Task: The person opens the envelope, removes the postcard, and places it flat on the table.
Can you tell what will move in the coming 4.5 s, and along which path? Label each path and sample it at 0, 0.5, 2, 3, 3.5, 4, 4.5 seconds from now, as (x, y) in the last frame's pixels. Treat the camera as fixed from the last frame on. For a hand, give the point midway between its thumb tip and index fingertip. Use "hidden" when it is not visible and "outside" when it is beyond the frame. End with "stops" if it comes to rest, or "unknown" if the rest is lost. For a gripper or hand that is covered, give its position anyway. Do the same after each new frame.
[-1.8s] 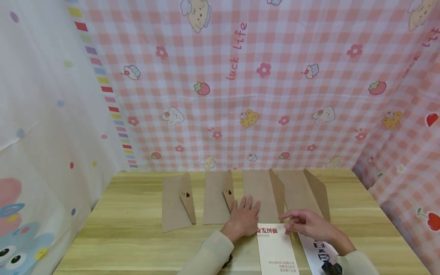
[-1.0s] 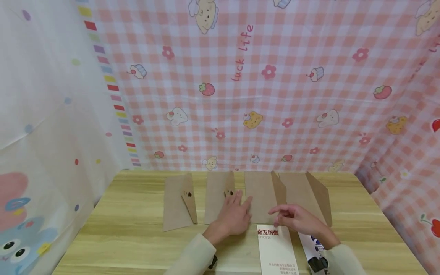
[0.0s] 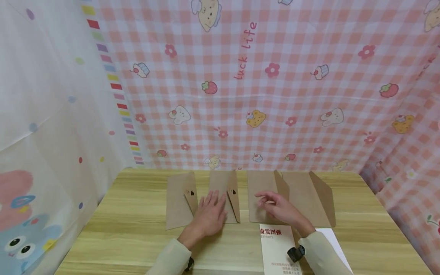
right hand: (255, 198) (244, 197) (233, 201) (233, 200) (235, 196) stops

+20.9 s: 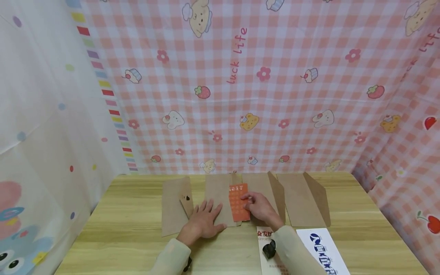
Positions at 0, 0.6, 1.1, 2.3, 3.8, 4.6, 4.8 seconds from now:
orange postcard: (239, 202) (241, 204) (244, 205) (246, 205) stops
right hand: (240, 200) (244, 202) (247, 203) (252, 201) (256, 200) stops

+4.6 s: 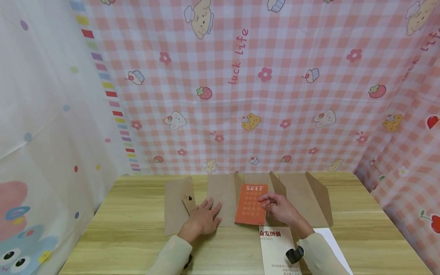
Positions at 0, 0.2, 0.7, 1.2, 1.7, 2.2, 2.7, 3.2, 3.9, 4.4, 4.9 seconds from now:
orange postcard: (252, 205) (252, 205) (253, 205) (252, 208) (253, 211) (253, 219) (249, 228) (247, 237) (242, 246) (240, 250) (238, 252)
right hand: (257, 200) (257, 200) (258, 201) (258, 204) (258, 207) (257, 209) (253, 216) (250, 222) (245, 229) (243, 234) (243, 235)

